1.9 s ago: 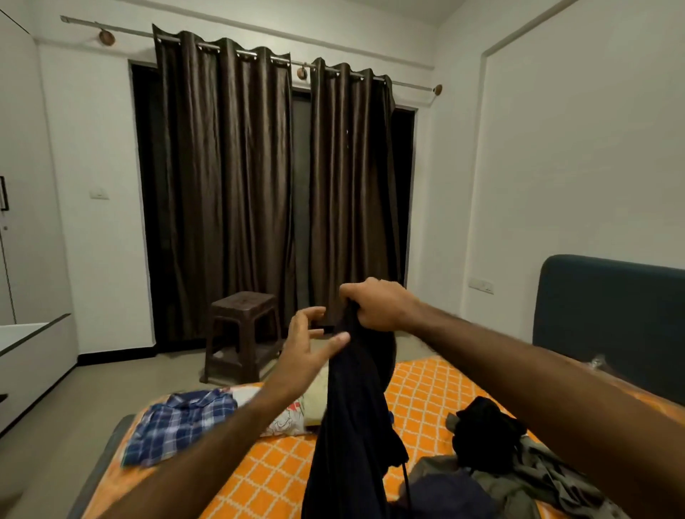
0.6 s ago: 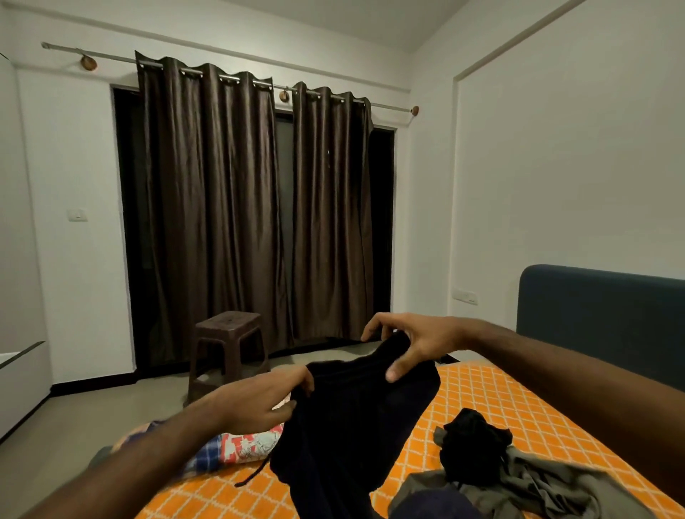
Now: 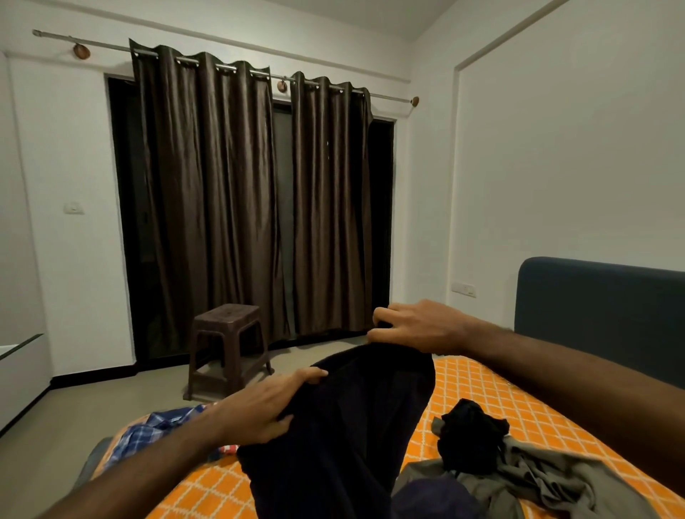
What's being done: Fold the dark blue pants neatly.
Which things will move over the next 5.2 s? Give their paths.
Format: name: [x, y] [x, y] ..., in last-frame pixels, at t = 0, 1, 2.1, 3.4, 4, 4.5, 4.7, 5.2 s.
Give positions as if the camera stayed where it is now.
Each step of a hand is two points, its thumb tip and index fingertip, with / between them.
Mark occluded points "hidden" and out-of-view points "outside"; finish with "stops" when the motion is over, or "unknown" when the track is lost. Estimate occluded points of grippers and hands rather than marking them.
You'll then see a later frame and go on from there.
dark blue pants: [340, 439] [377, 456] [395, 450] [331, 235] [292, 318] [299, 510] outside outside
left hand: [299, 412]/[328, 371] [368, 447]/[345, 427] [359, 494]/[363, 437] [200, 7]/outside [236, 172]/[231, 182] [223, 448]/[227, 440] outside/[207, 516] [236, 467]/[237, 470]
right hand: [393, 348]/[366, 332] [392, 337]/[362, 324] [407, 342]/[395, 340] [466, 86]/[445, 87] [374, 192]/[376, 195] [359, 421]/[360, 428] [366, 467]/[354, 467] [326, 441]/[325, 438]

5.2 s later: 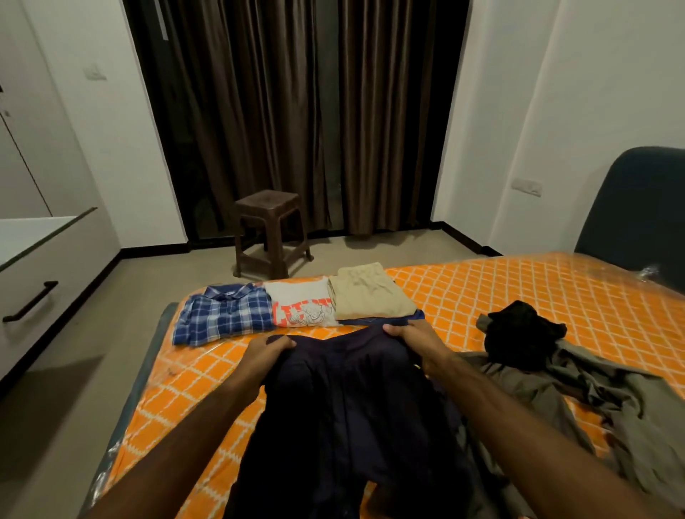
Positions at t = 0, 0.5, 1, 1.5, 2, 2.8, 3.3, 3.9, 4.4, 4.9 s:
dark blue pants: [345, 433] [339, 427] [350, 313] [335, 172] [299, 78] [357, 286] [392, 365] [357, 416] [357, 416] [373, 405]
left hand: [295, 345]/[296, 347] [322, 336]/[336, 321] [315, 221]/[314, 205] outside unknown
right hand: [384, 330]/[383, 327] [334, 335]/[340, 316] [365, 235]/[355, 191] outside unknown

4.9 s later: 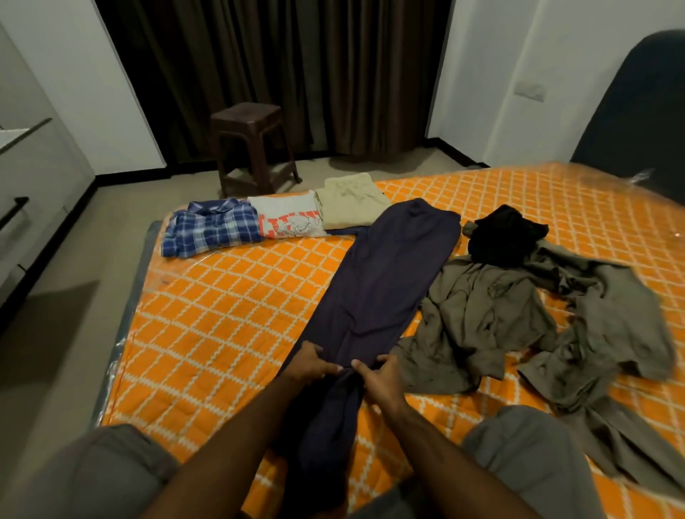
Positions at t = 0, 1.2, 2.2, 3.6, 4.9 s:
dark blue pants: [362, 310] [366, 311] [352, 313] [355, 322] [350, 329]
left hand: [344, 369]/[325, 358] [337, 334]/[348, 343] [294, 325]/[300, 337] [318, 320]/[328, 326] [229, 398]/[254, 407]
right hand: [348, 365]/[372, 365] [353, 349]/[347, 338] [303, 356]/[293, 360] [340, 341]/[330, 342] [309, 464]/[290, 413]

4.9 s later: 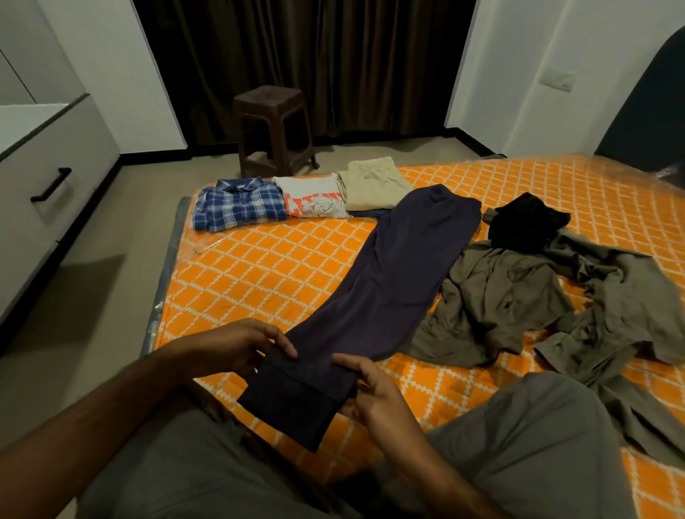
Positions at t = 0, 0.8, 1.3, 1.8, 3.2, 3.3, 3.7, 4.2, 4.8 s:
dark blue pants: [377, 300] [402, 261] [405, 271] [406, 264] [368, 280] [368, 285] [367, 279] [342, 298] [349, 297]
left hand: [270, 350]/[294, 358] [358, 266]/[358, 274] [345, 316]/[337, 309] [339, 325]/[359, 305] [316, 317]/[347, 294] [311, 326]/[345, 301] [313, 310]/[338, 297] [283, 261]/[299, 266] [336, 294]/[301, 295]
right hand: [347, 407]/[328, 364] [392, 297]/[386, 295] [405, 332]/[416, 306] [362, 353]/[371, 323] [371, 306]/[375, 286] [346, 341]/[357, 306] [332, 337]/[344, 310] [326, 289]/[312, 288] [356, 317]/[352, 301]

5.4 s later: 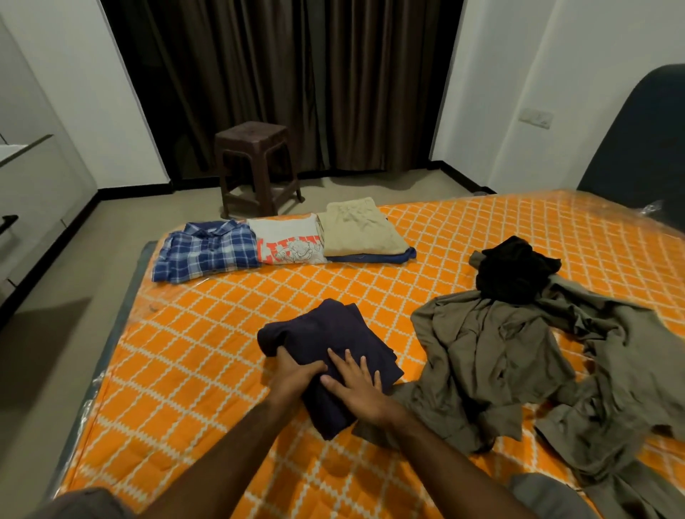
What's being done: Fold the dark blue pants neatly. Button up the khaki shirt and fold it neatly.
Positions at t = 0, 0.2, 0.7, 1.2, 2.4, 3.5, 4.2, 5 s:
dark blue pants: [330, 353] [320, 326] [329, 401] [321, 411] [359, 222] stops
khaki button-up shirt: [484, 364] [484, 364] [484, 364] [484, 364] [484, 364] [483, 386] [497, 437] [356, 417]
crumpled black garment: [515, 270] [515, 270] [515, 270] [515, 270] [515, 270] [515, 270] [515, 270] [442, 312]
left hand: [330, 364]/[300, 342] [324, 328]/[316, 283] [311, 458]/[344, 421] [297, 412]/[282, 409] [350, 223]/[345, 207] [381, 350]/[374, 333] [407, 325]/[417, 327] [384, 404]/[390, 355]
right hand: [322, 374]/[330, 346] [330, 332]/[334, 307] [414, 356]/[395, 377] [348, 403]/[376, 383] [363, 223]/[372, 210] [444, 368]/[473, 340] [421, 390]/[420, 362] [462, 349]/[451, 321]

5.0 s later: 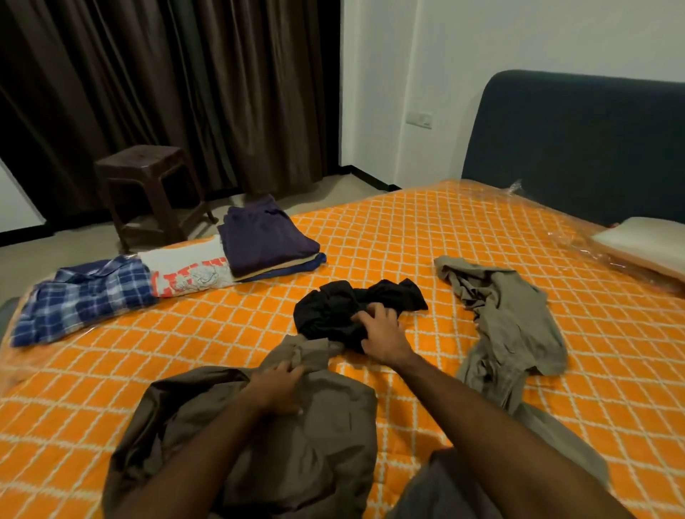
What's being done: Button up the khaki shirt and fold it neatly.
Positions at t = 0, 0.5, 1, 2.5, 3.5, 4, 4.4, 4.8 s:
khaki button-up shirt: [262, 439] [259, 444] [254, 454] [217, 397] [242, 262] [224, 316] [220, 360] [237, 366]
crumpled black garment: [351, 310] [384, 298] [446, 313] stops
left hand: [302, 415]/[305, 364] [300, 428]/[307, 350] [284, 370]/[293, 345] [196, 307]/[188, 298] [48, 151]/[35, 135] [33, 193]/[44, 191] [145, 203]/[152, 188] [187, 311]/[175, 283]
right hand: [367, 342]/[355, 318] [392, 304]/[392, 287] [312, 401]/[330, 390] [254, 275]/[259, 283] [320, 104]/[335, 119] [313, 222]/[314, 226] [163, 232]/[174, 237] [195, 219]/[207, 187]

